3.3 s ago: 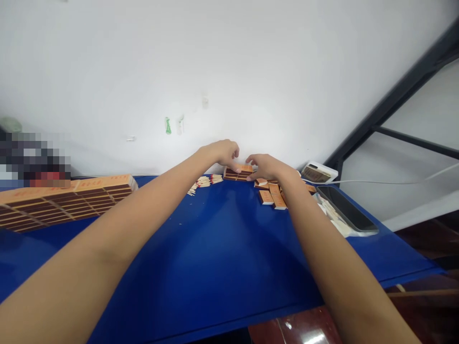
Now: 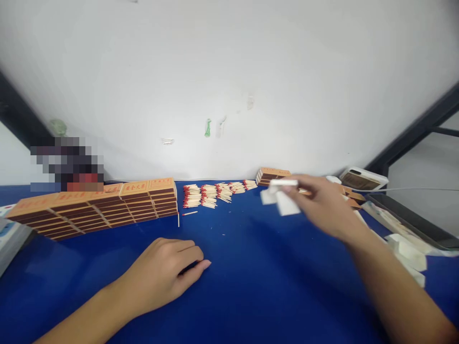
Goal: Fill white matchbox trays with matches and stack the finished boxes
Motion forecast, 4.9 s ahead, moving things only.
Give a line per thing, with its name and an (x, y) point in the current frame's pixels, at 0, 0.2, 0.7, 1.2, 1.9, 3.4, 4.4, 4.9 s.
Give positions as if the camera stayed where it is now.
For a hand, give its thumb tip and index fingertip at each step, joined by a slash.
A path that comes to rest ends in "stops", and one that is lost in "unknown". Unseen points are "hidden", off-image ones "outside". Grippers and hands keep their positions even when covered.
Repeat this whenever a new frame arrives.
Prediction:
white matchbox tray: (268, 196) (226, 241) (217, 252) (212, 248) (206, 244) (209, 248) (204, 242) (205, 245)
white matchbox tray: (283, 183) (237, 220) (238, 216) (242, 219) (237, 240) hidden (250, 213) (250, 213)
white matchbox tray: (288, 203) (247, 241) (245, 234) (272, 219) stops
left hand: (206, 261)/(197, 270) (207, 257)/(206, 247) (215, 260)/(217, 247) (209, 256)/(212, 244) (203, 252)/(208, 240) (205, 264)/(199, 248) (199, 254)/(196, 238) (198, 255)/(198, 243)
right hand: (283, 186)/(279, 188) (238, 218)/(232, 223) (238, 213)/(236, 215) (242, 210)/(240, 207) (240, 254)/(230, 234) (221, 210)/(223, 209) (211, 239)/(213, 243) (212, 243)/(212, 246)

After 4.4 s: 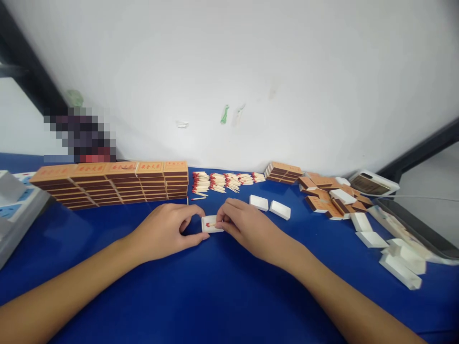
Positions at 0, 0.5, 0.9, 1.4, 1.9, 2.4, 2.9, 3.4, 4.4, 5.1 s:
white matchbox tray: (212, 225) (213, 227) (213, 228) (219, 239) (216, 227) (221, 244) (223, 251) (223, 249) (216, 232) (211, 223)
red-tipped match: (188, 201) (188, 201) (188, 201) (188, 201) (188, 201) (188, 201) (180, 203) (200, 205) (216, 200) (222, 212)
left hand: (206, 235)/(204, 220) (205, 236)/(206, 225) (206, 236)/(206, 223) (209, 250)/(209, 237) (207, 236)/(205, 226) (209, 252)/(211, 239) (210, 257)/(211, 248) (210, 256)/(212, 245) (207, 241)/(207, 229) (205, 231)/(201, 224)
right hand: (220, 223)/(221, 226) (220, 226)/(220, 229) (220, 229)/(222, 235) (201, 202)/(202, 200) (216, 220)/(223, 225) (198, 201)/(206, 204) (185, 201)/(196, 206) (207, 207)/(209, 212) (217, 202)/(217, 204) (229, 209)/(232, 214)

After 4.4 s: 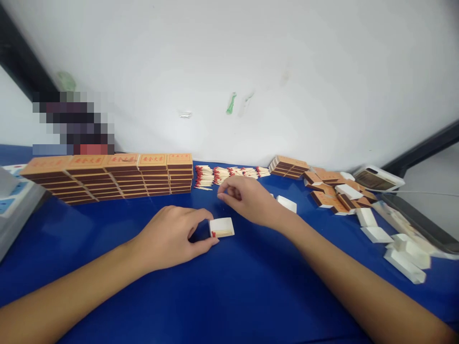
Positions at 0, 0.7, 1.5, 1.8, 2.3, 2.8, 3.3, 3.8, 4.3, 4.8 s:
white matchbox tray: (222, 227) (215, 218) (218, 221) (220, 222) (221, 224) (218, 218) (218, 221) (219, 223) stops
red-tipped match: (221, 194) (228, 206) (221, 218) hidden hidden hidden hidden hidden hidden hidden
small bunch of red-tipped matches: hidden hidden hidden hidden (223, 186) (222, 202) (218, 221) (220, 223) (220, 227) hidden
left hand: (212, 236)/(211, 225) (210, 226)/(205, 219) (210, 230)/(207, 222) (212, 231)/(209, 222) (212, 233)/(211, 222) (210, 227)/(208, 217) (211, 229)/(207, 221) stops
right hand: (221, 196)/(222, 198) (234, 203)/(237, 208) (228, 218)/(227, 221) (224, 210)/(223, 215) (228, 187)/(230, 190) (230, 202)/(233, 206) (226, 218)/(227, 222) (228, 218)/(226, 221) (227, 215)/(227, 219) (232, 196)/(235, 200)

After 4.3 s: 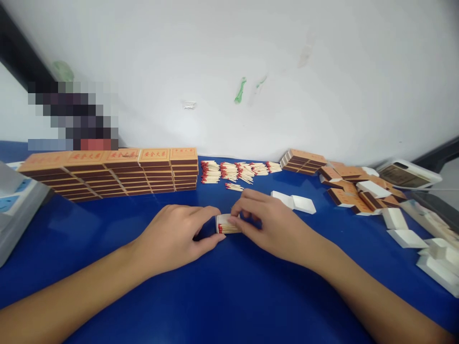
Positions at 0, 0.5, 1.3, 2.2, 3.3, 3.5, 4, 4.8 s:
red-tipped match: hidden hidden hidden hidden (234, 192) (234, 192) (235, 200) (240, 207)
right hand: (235, 214)/(235, 218) (241, 193)/(243, 197) (242, 191)/(245, 194) (236, 211)/(235, 216) (231, 215)/(229, 219) (237, 202)/(235, 206) (243, 199)/(246, 204) (246, 205)/(252, 210)

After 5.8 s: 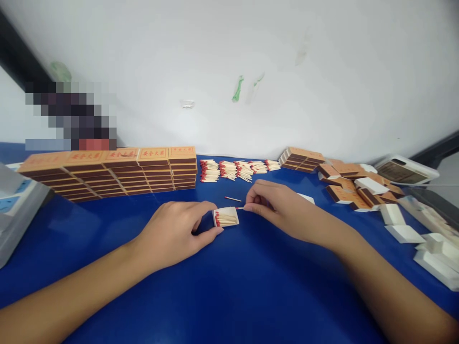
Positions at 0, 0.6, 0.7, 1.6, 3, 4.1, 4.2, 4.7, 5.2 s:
red-tipped match: (241, 208) (261, 225) (258, 222) hidden hidden hidden hidden hidden hidden
small bunch of red-tipped matches: hidden hidden hidden hidden (246, 205) (243, 206) (243, 204) (226, 218) hidden
right hand: (246, 205)/(251, 212) (261, 220)/(265, 221) (261, 217)/(268, 222) (240, 197)/(242, 202) (254, 202)/(259, 208) (247, 204)/(251, 209) (247, 203)/(251, 207) (233, 216)/(232, 220) (246, 208)/(247, 212)

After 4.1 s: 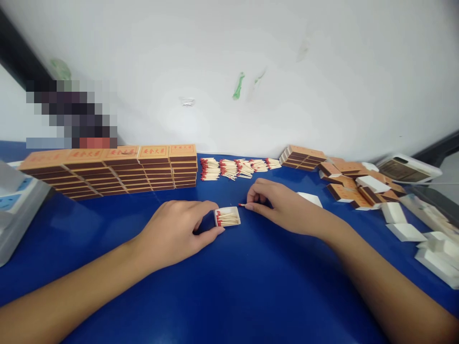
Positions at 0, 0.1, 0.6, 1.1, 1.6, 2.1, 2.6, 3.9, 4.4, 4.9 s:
small bunch of red-tipped matches: (243, 204) (244, 202) (226, 216) hidden hidden hidden hidden hidden hidden hidden
right hand: (247, 202)/(251, 207) (247, 201)/(251, 205) (233, 214)/(232, 218) (246, 206)/(247, 210) (237, 215)/(234, 218) (237, 212)/(231, 215) (235, 214)/(227, 221) (239, 210)/(235, 216) (237, 215)/(231, 221) (234, 212)/(227, 215)

